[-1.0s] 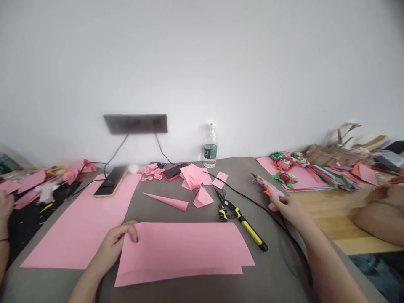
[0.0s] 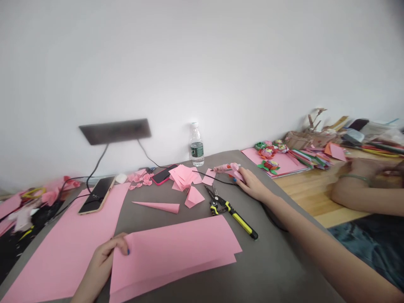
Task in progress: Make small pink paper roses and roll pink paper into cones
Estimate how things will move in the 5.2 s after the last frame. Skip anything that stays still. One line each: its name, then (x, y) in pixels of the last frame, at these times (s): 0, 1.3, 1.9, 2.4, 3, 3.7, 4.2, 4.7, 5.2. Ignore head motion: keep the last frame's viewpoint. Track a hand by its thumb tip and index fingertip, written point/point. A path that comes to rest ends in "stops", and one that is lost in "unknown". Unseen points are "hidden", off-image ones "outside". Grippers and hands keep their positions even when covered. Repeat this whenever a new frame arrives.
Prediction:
folded pink paper sheet: (175, 254) (179, 258) (177, 267) (139, 274) (177, 256) (183, 256) (184, 252) (184, 250) (183, 248)
left hand: (127, 246)/(123, 258) (126, 246)/(132, 242) (154, 263)/(159, 246) (132, 267)/(116, 271) (174, 272)/(178, 236) (171, 216)/(177, 213) (172, 219)/(180, 217) stops
right hand: (235, 179)/(234, 176) (221, 233)/(228, 242) (219, 230)/(228, 243) (227, 227)/(237, 232) (191, 212)/(190, 220) (185, 210)/(188, 221) (188, 209)/(195, 225) (188, 210)/(189, 224) (187, 211)/(187, 226)

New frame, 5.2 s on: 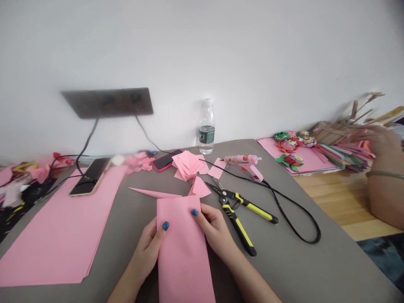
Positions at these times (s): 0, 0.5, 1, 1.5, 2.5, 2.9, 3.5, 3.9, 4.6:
folded pink paper sheet: (184, 252) (180, 247) (179, 244) (180, 246) (180, 262) (187, 261) (177, 256) (172, 239) (181, 263)
left hand: (171, 218)/(179, 214) (155, 237)/(166, 236) unknown
right hand: (191, 208)/(189, 223) (199, 218)/(197, 242) (205, 221)/(210, 249) (199, 211)/(205, 235) (190, 204)/(198, 219) (194, 200)/(198, 216) (183, 226)/(187, 239) (185, 237)/(202, 252) (210, 187)/(203, 185)

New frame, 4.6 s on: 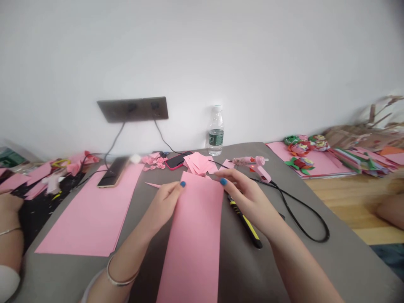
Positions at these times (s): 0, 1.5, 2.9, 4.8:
folded pink paper sheet: (194, 240) (211, 253) (217, 244) (179, 244)
left hand: (187, 183)/(177, 201) (173, 219)/(174, 222) (183, 208)/(187, 205) (131, 202)/(125, 212)
right hand: (220, 180)/(213, 179) (217, 215)/(215, 202) (207, 209)/(208, 218) unknown

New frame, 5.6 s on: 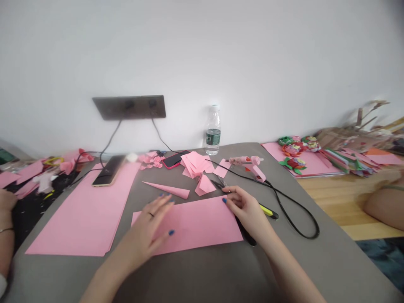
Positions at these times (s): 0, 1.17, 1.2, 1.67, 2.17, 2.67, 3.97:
folded pink paper sheet: (189, 225) (187, 225) (183, 227) (184, 240) (192, 223) (193, 221) (234, 224)
left hand: (168, 227)/(173, 203) (137, 214)/(136, 206) (137, 211)/(135, 200) (139, 196)/(139, 183) (138, 206)/(143, 193) (147, 213)/(133, 191) (138, 224)/(143, 228)
right hand: (225, 198)/(222, 193) (230, 203)/(225, 201) (229, 204)/(225, 203) (228, 208)/(221, 206) (236, 202)/(237, 206) (234, 202)/(237, 203) (283, 207)/(287, 188)

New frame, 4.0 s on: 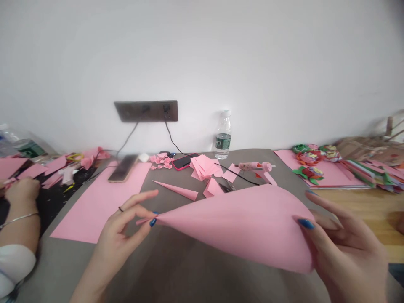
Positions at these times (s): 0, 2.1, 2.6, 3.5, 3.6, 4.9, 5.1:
folded pink paper sheet: (243, 226) (186, 260) (193, 265) (184, 267) (181, 272) (222, 238) (218, 236)
left hand: (151, 217)/(155, 221) (116, 239)/(116, 245) (199, 231)/(186, 242) (184, 239)/(175, 238) (194, 241)/(181, 241) (170, 227)/(164, 252) (175, 223)/(174, 240)
right hand: (296, 213)/(300, 195) (242, 217)/(241, 228) (225, 227)/(222, 234) (222, 221)/(220, 225) (209, 227)/(212, 241) (256, 203)/(252, 207) (230, 205)/(225, 201)

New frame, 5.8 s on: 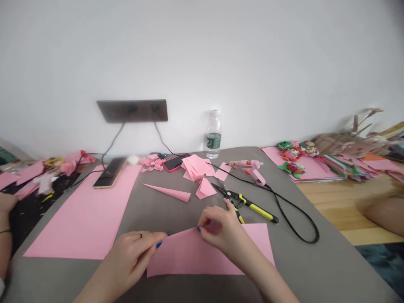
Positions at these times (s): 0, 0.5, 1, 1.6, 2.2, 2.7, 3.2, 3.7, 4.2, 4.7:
folded pink paper sheet: (208, 252) (183, 235) (188, 224) (196, 250) (187, 271) (206, 257) (209, 243) (211, 233) (205, 232) (205, 230)
left hand: (153, 243)/(169, 238) (118, 245)/(130, 233) (138, 225)/(143, 221) (183, 227)/(188, 227) (191, 235)/(193, 241) (167, 245)/(165, 248) (142, 240)/(139, 243) (143, 226)/(147, 227) (177, 254)/(187, 228) (160, 227)/(167, 230)
right hand: (207, 229)/(205, 232) (255, 210)/(257, 212) (229, 206)/(222, 211) (229, 219)/(215, 218) (221, 232)/(206, 234) (251, 218)/(237, 217) (257, 214)/(247, 212) (251, 212)/(239, 208) (248, 232)/(236, 238) (253, 209)/(257, 238)

